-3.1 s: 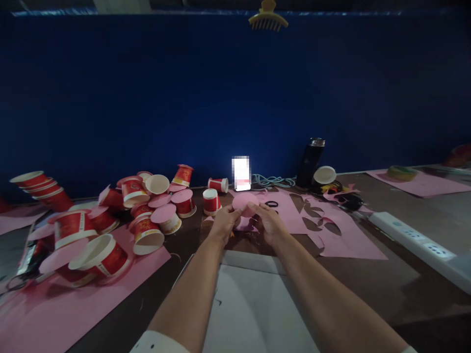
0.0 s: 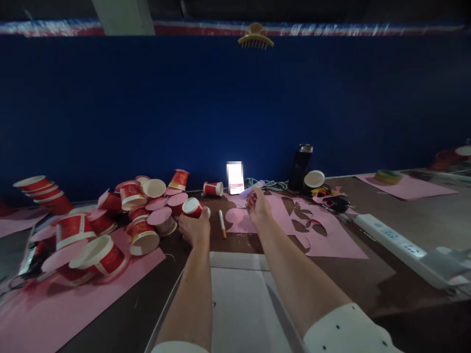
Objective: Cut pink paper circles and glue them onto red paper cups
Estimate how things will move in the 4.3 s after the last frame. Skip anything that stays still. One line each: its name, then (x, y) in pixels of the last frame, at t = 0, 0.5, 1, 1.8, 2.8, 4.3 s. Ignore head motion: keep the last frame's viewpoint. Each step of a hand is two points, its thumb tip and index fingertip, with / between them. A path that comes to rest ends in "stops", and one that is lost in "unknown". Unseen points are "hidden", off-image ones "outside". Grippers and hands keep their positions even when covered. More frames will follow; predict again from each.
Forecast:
red paper cup: (194, 209) (242, 215) (239, 222) (242, 225) (242, 225) (237, 223)
purple glue stick: (253, 189) (269, 196) (262, 190) (246, 197) (259, 192) (242, 199)
purple glue stick cap: (245, 194) (260, 198) (253, 198) (239, 210) (184, 220) (184, 220)
left hand: (204, 208)/(186, 213) (248, 217)/(240, 209) (245, 227)/(236, 212) (243, 214)/(240, 214) (234, 213)/(220, 200) (244, 227)/(237, 216)
right hand: (252, 188)/(254, 193) (269, 192)/(269, 197) (259, 190)/(259, 191) (248, 190)/(242, 199) (255, 189)/(253, 193) (236, 204)/(237, 204)

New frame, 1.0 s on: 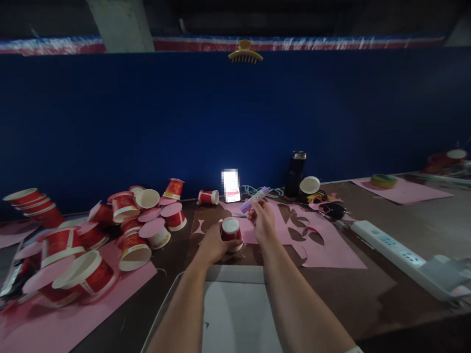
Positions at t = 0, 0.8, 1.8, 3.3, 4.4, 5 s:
purple glue stick: (255, 199) (239, 206) (252, 201) (235, 209) stops
purple glue stick cap: (246, 207) (232, 220) (176, 232) stops
left hand: (239, 238)/(230, 221) (235, 224)/(233, 223) (227, 223)/(213, 209) (238, 236)/(232, 226) stops
right hand: (252, 199)/(253, 200) (240, 199)/(235, 209) (248, 198)/(246, 202) (229, 214)/(230, 214) (227, 215)/(230, 220) (227, 216)/(229, 214)

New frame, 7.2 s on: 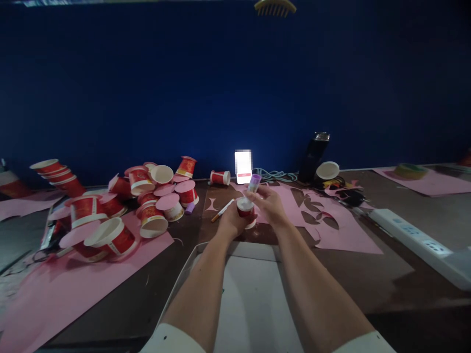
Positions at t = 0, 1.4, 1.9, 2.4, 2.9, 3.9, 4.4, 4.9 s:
purple glue stick: (252, 186) (244, 191) (256, 186) (260, 185) (246, 189) (241, 192) (262, 170) (242, 180)
right hand: (247, 194)/(245, 189) (239, 195)/(239, 194) (256, 183)/(247, 185) (256, 184)/(257, 181) (245, 192)/(243, 187) (241, 194)/(237, 194) (255, 175)/(258, 172) (246, 184)/(244, 181)

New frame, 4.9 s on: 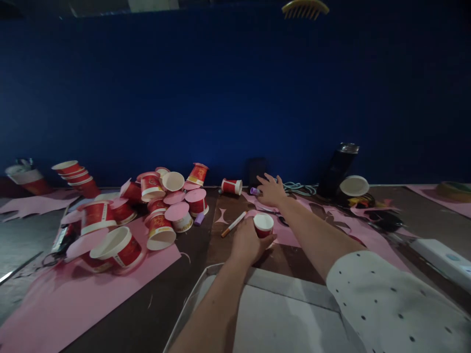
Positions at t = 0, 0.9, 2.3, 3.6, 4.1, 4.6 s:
red paper cup: (263, 228) (264, 228) (254, 223) (255, 225) stops
purple glue stick: (255, 191) (290, 171) (269, 208) (261, 212) (266, 208) (276, 202)
left hand: (275, 236)/(259, 217) (275, 236)/(261, 222) (261, 229)/(250, 220) (262, 234)/(254, 221) (265, 232)/(253, 221) (267, 232)/(253, 214)
right hand: (259, 196)/(257, 192) (281, 164)/(280, 171) (262, 210)/(265, 207) (258, 214)/(255, 200) (261, 212)/(259, 201) (273, 201)/(272, 199)

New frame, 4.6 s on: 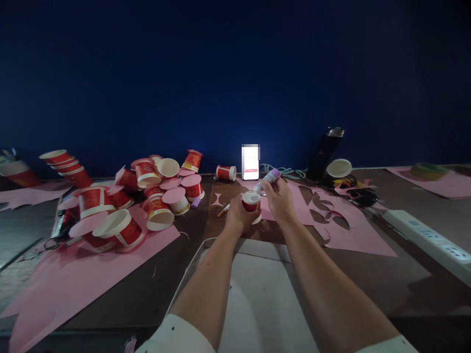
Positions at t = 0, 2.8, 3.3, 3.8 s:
purple glue stick: (266, 180) (254, 183) (250, 185) (251, 185)
right hand: (263, 179)/(263, 179) (253, 187)/(254, 182) stops

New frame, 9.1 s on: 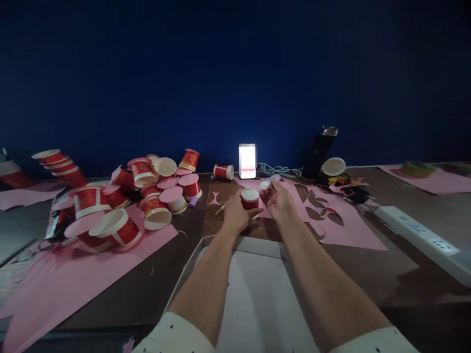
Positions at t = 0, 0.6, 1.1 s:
purple glue stick: (269, 182) (278, 187) (283, 183)
left hand: (262, 209)/(247, 192) (197, 191)/(195, 189) (199, 199)/(195, 201)
right hand: (273, 175)/(270, 182) (281, 180)/(279, 186) (287, 177)/(284, 181)

